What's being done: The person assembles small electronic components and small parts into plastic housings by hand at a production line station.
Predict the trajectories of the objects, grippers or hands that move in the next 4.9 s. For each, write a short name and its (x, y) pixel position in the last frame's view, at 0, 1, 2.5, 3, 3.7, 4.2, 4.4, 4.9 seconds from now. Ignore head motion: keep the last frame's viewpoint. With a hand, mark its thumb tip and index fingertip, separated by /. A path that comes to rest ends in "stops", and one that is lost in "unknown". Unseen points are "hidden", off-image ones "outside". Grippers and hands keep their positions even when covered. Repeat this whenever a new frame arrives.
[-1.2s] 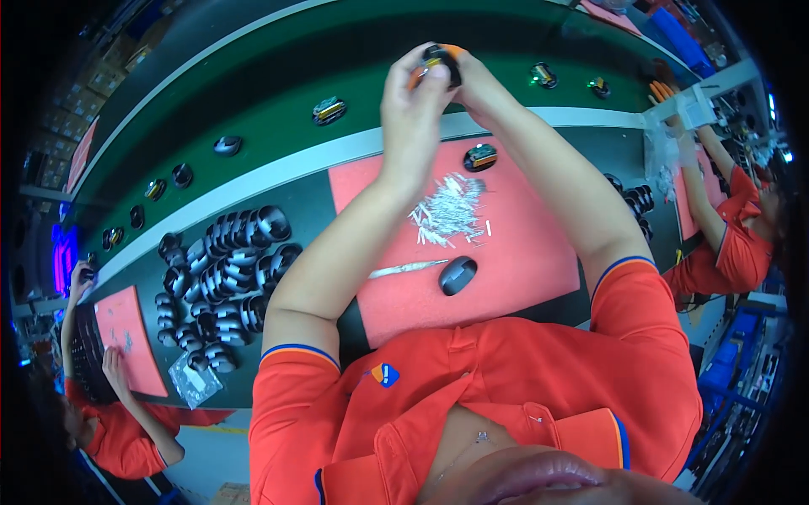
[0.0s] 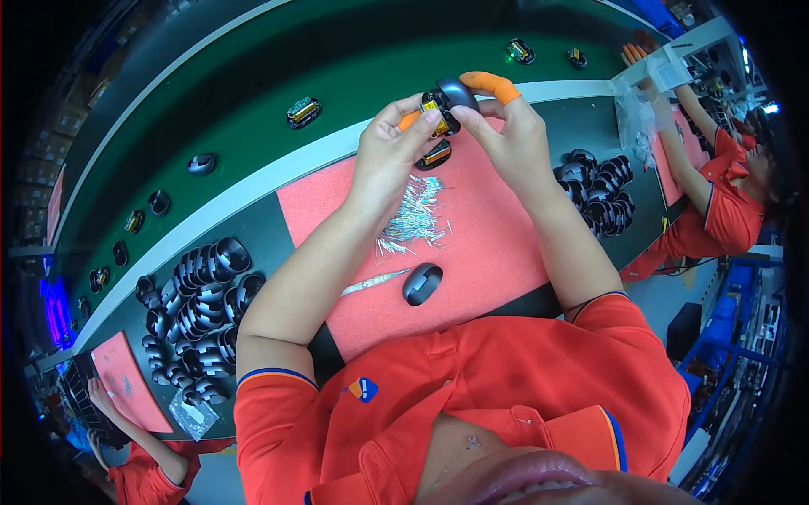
mouse base with yellow battery: (437, 115) (396, 131) (467, 58) (377, 141) (225, 209) (214, 201) (244, 193) (352, 65)
mouse base with yellow battery: (434, 155) (434, 155) (434, 155) (434, 155) (434, 155) (434, 155) (434, 155) (359, 175)
dark grey mouse top shell: (458, 95) (438, 100) hidden hidden hidden hidden hidden hidden
dark grey mouse top shell: hidden hidden hidden (629, 172) (298, 142) (290, 150) (261, 174) (363, 61)
left hand: (434, 109)/(433, 98) (416, 113)/(417, 102) (311, 79)/(315, 68) (296, 108)/(318, 95) (356, 136)/(361, 119) (351, 139)/(355, 122) (350, 139)/(356, 121) (381, 163)/(367, 132)
right hand: (458, 112)/(470, 78) (442, 118)/(455, 83) (582, 91)/(588, 84) (624, 159)/(624, 170) (402, 131)/(410, 95) (386, 139)/(404, 104) (382, 147)/(397, 122) (414, 59)/(426, 58)

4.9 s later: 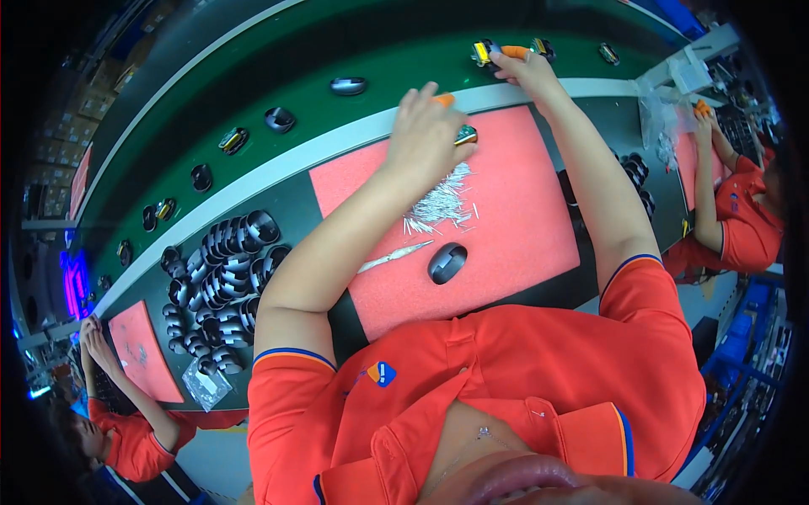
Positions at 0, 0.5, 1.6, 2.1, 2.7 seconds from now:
mouse base with yellow battery: (485, 53) (468, 53) stops
mouse base with yellow battery: (463, 136) (341, 95) (375, 109) (388, 106) (387, 110)
dark grey mouse top shell: (349, 86) hidden (411, 107) (401, 94) (394, 94)
left hand: (469, 133)/(459, 107) (353, 88)/(344, 77) (362, 102)/(378, 89) (385, 106)/(384, 92) (383, 111)/(383, 97)
right hand: (491, 54)/(496, 55) (368, 74)/(380, 47) (433, 88)/(414, 93) (418, 108)/(424, 75) (409, 107)/(419, 75)

